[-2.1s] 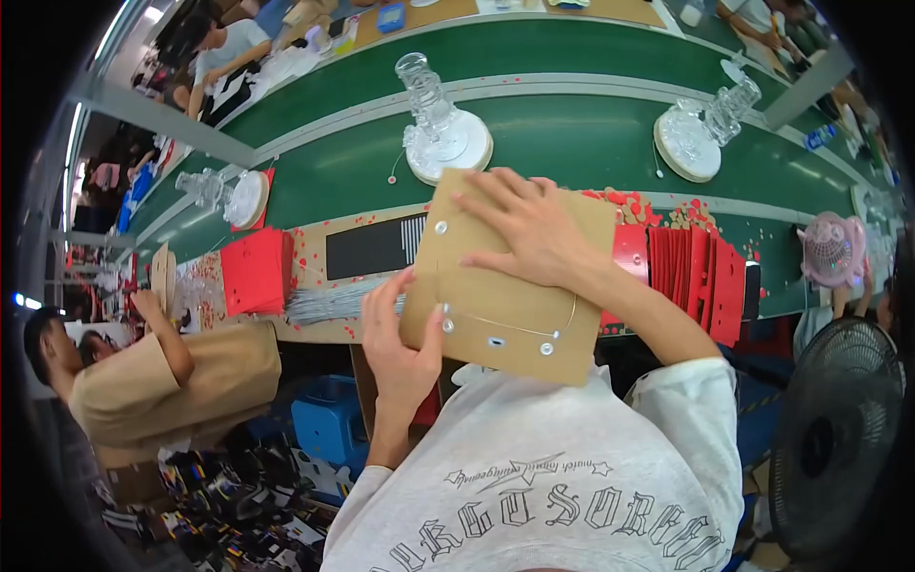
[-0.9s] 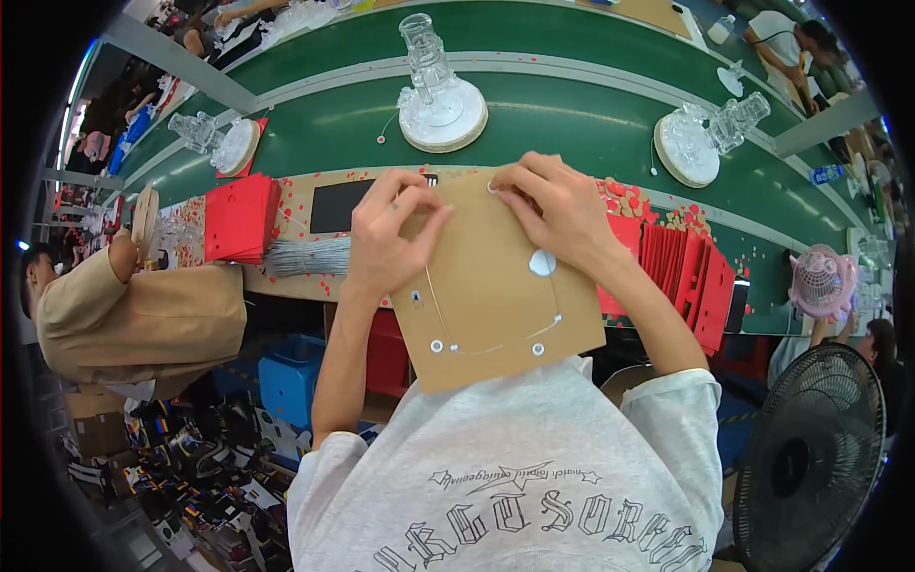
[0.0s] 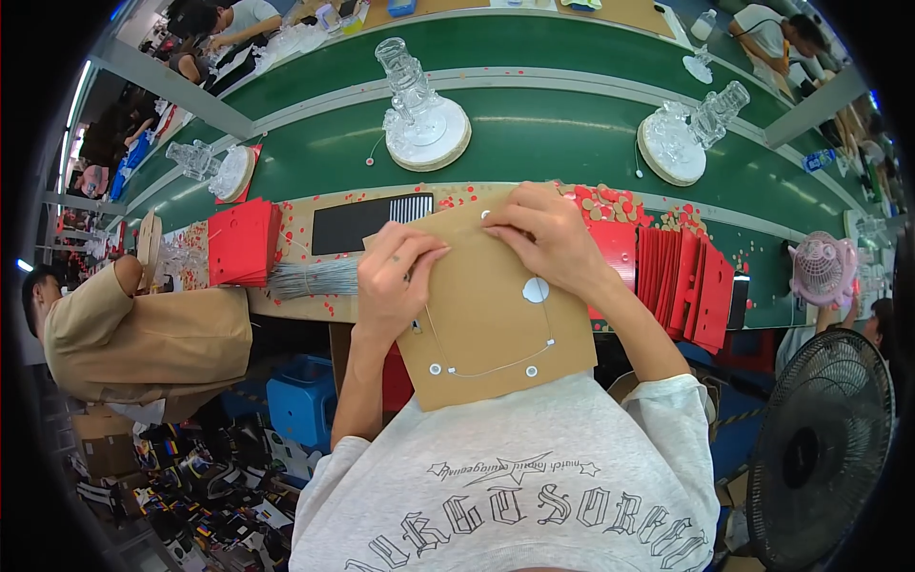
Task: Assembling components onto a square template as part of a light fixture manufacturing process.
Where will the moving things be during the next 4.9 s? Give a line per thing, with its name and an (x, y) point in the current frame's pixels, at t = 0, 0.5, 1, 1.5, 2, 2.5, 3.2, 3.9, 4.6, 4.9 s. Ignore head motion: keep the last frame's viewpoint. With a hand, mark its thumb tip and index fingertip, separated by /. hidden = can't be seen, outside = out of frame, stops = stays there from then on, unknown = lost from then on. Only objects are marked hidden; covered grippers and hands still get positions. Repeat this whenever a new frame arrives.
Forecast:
square brown-and-red card with clear ornament lamp attached: (486, 300) (498, 290) (500, 291) (474, 299) (482, 292) (501, 295) (508, 284) (511, 246) (524, 135) (521, 124)
clear ornament lamp with round white base: (425, 124) (425, 124) (425, 124) (425, 124) (425, 124) (425, 124) (425, 124) (425, 124) (297, 128) (381, 209)
thin silver twist wire: (502, 366) (514, 363) (519, 361) (499, 361) (496, 365) (511, 362) (527, 357) (522, 323) hidden hidden
left hand: (435, 249)/(433, 244) (461, 246)/(468, 235) (475, 239)/(473, 231) (452, 249)/(454, 235) (482, 267)/(473, 253) (468, 256)/(492, 226) (483, 266)/(506, 237) (369, 94)/(314, 97) (228, 162)/(199, 134) (165, 294)/(162, 258)
right hand: (494, 231)/(487, 220) (516, 242)/(491, 230) (506, 240)/(500, 230) (492, 235)/(489, 226) (493, 232)/(493, 225) (500, 261)/(507, 243) (525, 233)/(536, 200) (553, 201)/(556, 166) (504, 120)/(506, 119) (427, 167)/(416, 159)

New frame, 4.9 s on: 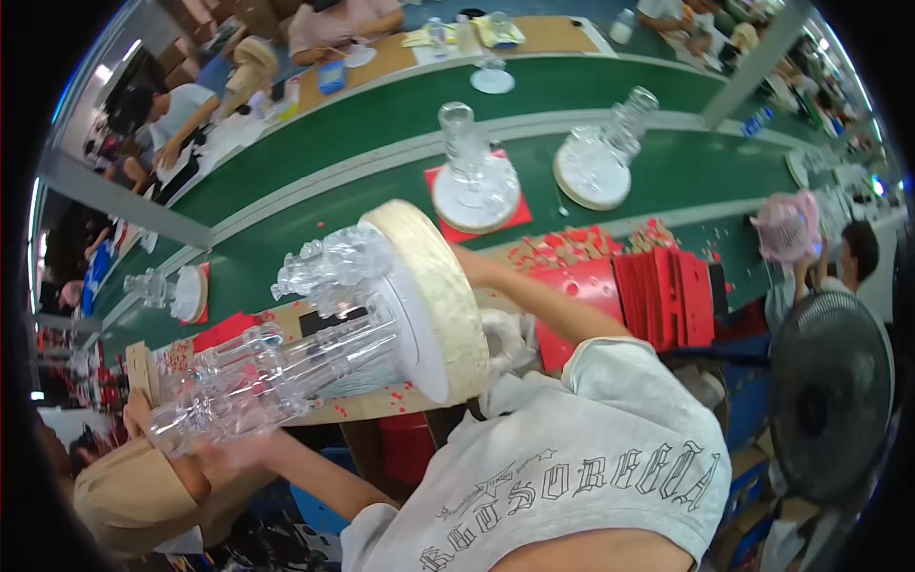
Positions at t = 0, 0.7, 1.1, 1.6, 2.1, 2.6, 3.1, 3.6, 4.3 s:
clear ornament lamp with round white base: (379, 317) (510, 311) (493, 311) (489, 304) (488, 299) (485, 304) (481, 301) (472, 305) (406, 343)
square brown-and-red card with punched holes: hidden hidden hidden hidden hidden hidden (707, 302) (716, 278) (501, 312)
left hand: (188, 440)/(170, 399) (493, 373)/(489, 343) (518, 387)/(507, 341) (467, 367)/(479, 324) (493, 386)/(484, 394) (484, 389)/(485, 402) (463, 384)/(466, 402) (457, 386)/(461, 401) (411, 404)/(461, 390)
right hand: (410, 260)/(394, 249) (585, 296)/(597, 265) (555, 302)/(577, 273) (552, 399)/(556, 393) (512, 416)/(512, 405) (548, 339)/(573, 309) (681, 299)/(701, 296) (722, 302)/(721, 297) (571, 287)/(570, 246)

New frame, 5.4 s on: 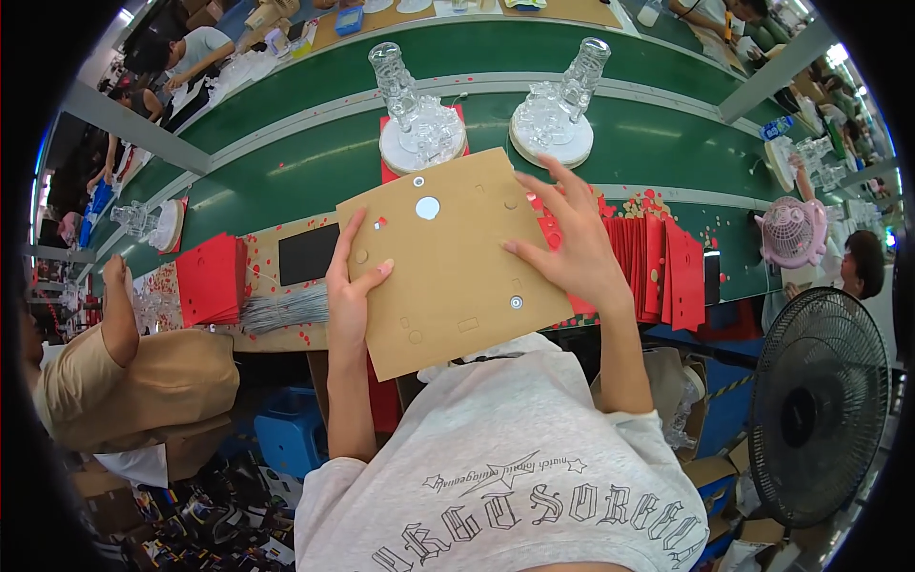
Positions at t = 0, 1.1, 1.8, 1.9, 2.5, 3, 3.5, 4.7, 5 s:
square brown-and-red card with punched holes: (452, 260) (450, 266) (442, 261) (445, 262) (447, 259) (446, 257) (470, 258) (447, 232) (450, 235)
left hand: (391, 266)/(364, 208) (406, 331)/(408, 265) (396, 333)/(404, 326) (398, 329)/(403, 320) (406, 333)/(399, 291) (443, 326)/(441, 278) (491, 332)/(480, 286) (464, 290)/(457, 270) (469, 300)/(472, 282)
right hand: (513, 235)/(521, 176) (526, 303)/(525, 273) (525, 294)/(512, 264) (525, 295)/(513, 267) (529, 284)/(517, 258) (529, 290)/(515, 267) (497, 388)/(489, 380) (556, 309)/(557, 307) (482, 328)/(486, 299)

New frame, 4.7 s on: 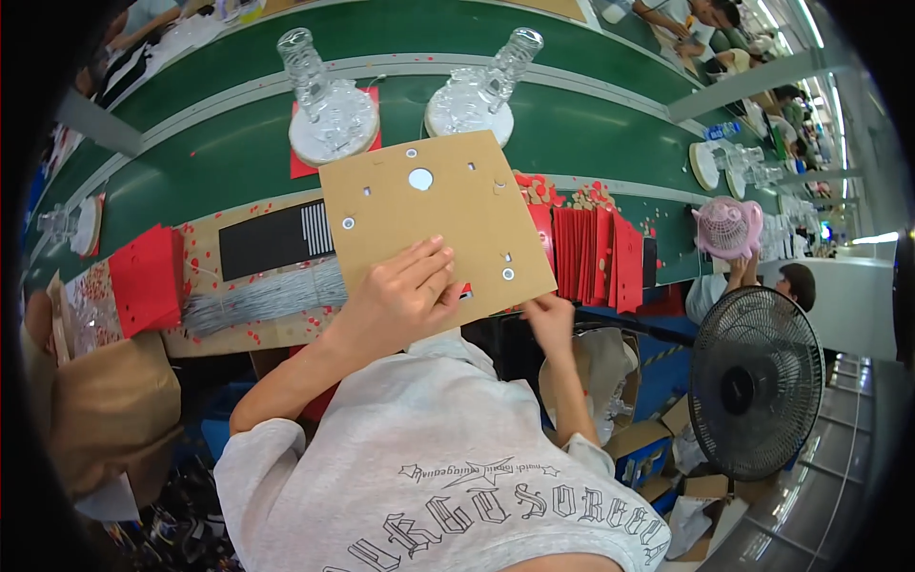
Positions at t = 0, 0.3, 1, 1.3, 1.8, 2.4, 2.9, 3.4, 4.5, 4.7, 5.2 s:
square brown-and-red card with punched holes: (433, 229) (438, 232) (441, 226) (442, 223) (436, 233) (432, 244) stops
thin silver twist wire: hidden hidden hidden hidden hidden (519, 272) (639, 274) (648, 284) (630, 278) (629, 273) (622, 273)
left hand: (450, 288)/(445, 269) (456, 298)/(462, 281) (464, 258)/(463, 244) (457, 260)/(462, 243) (442, 321)/(475, 285) (437, 333)/(484, 269) (447, 342)/(480, 297) (445, 345)/(489, 297) (453, 344)/(487, 293) (452, 345)/(486, 293) (469, 304)/(470, 272)
right hand: (514, 298)/(514, 295) (443, 318)/(445, 288) (399, 295)/(399, 275) (438, 292)/(441, 285) (529, 250)/(526, 246) (539, 276)/(509, 262) (544, 296)/(515, 277) (544, 302)/(509, 280) (544, 295)/(514, 279) (548, 294)/(519, 279) (528, 301)/(516, 280)

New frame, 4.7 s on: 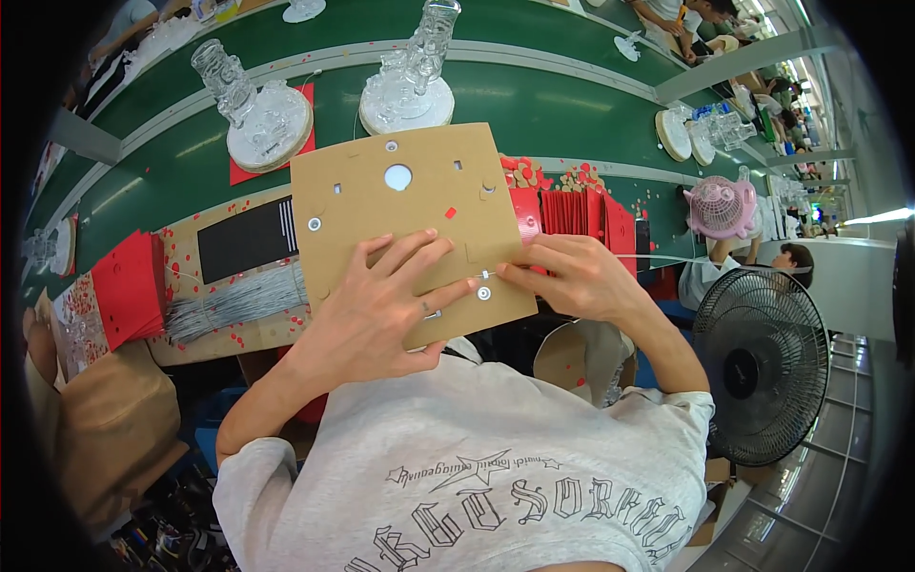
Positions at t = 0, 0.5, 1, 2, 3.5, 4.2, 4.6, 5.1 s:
square brown-and-red card with punched holes: (412, 235) (409, 236) (409, 240) (410, 240) (424, 248) (423, 254) (423, 270) (420, 272)
thin silver twist wire: (622, 256) (615, 256) (477, 272) (527, 274) (548, 287) (530, 278) (526, 296) (535, 294)
left hand: (435, 342)/(467, 284) (450, 297)/(449, 263) (409, 291)/(410, 276) (357, 297)/(296, 228) (383, 325)/(330, 229) (360, 326)/(353, 333) (364, 293)/(357, 269) (441, 333)/(479, 280)
right hand: (536, 281)/(503, 267) (514, 290)/(499, 268) (480, 307)/(488, 241) (436, 302)/(391, 299) (450, 326)/(425, 306) (423, 364)/(407, 318) (418, 389)/(389, 344) (672, 210)/(663, 178)

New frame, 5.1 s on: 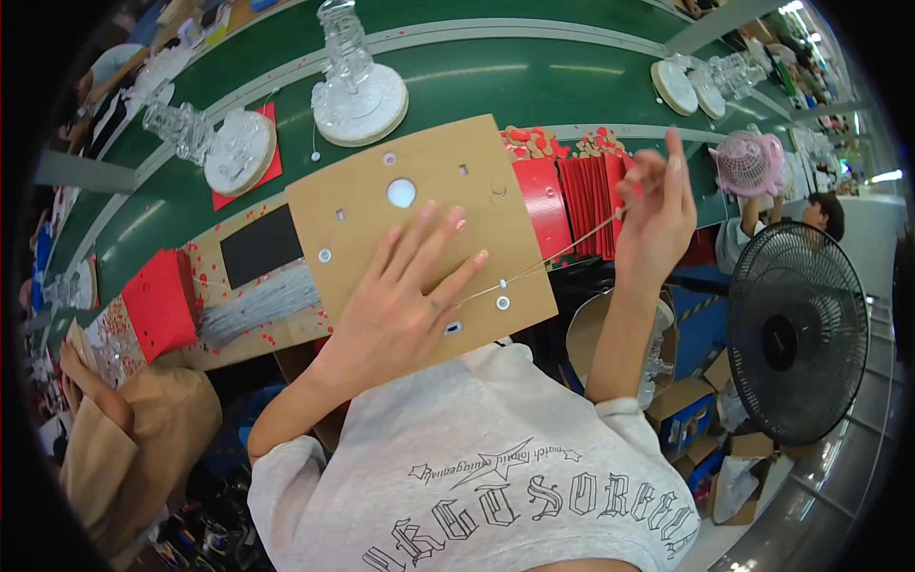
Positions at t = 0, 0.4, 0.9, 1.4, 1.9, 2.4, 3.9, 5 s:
square brown-and-red card with punched holes: (419, 250) (425, 256) (425, 255) (436, 250) (436, 253) (443, 251) (481, 255) (498, 253)
thin silver twist wire: (543, 263) (562, 277) (557, 286) (565, 287) (566, 287) (571, 284) (549, 301) (556, 299)
left hand: (447, 309)/(478, 252) (462, 261)/(463, 178) (469, 269)/(455, 176) (474, 268)/(482, 201) (460, 270)/(484, 206) (464, 273)/(490, 203) (421, 216)/(408, 215) (422, 214)/(404, 147)
right hand: (677, 163)/(667, 131) (531, 179)/(509, 167) (514, 213)/(488, 194) (538, 205)/(506, 187) (536, 217)/(504, 192) (540, 216)/(517, 187) (464, 217)/(446, 206) (489, 225)/(462, 199)

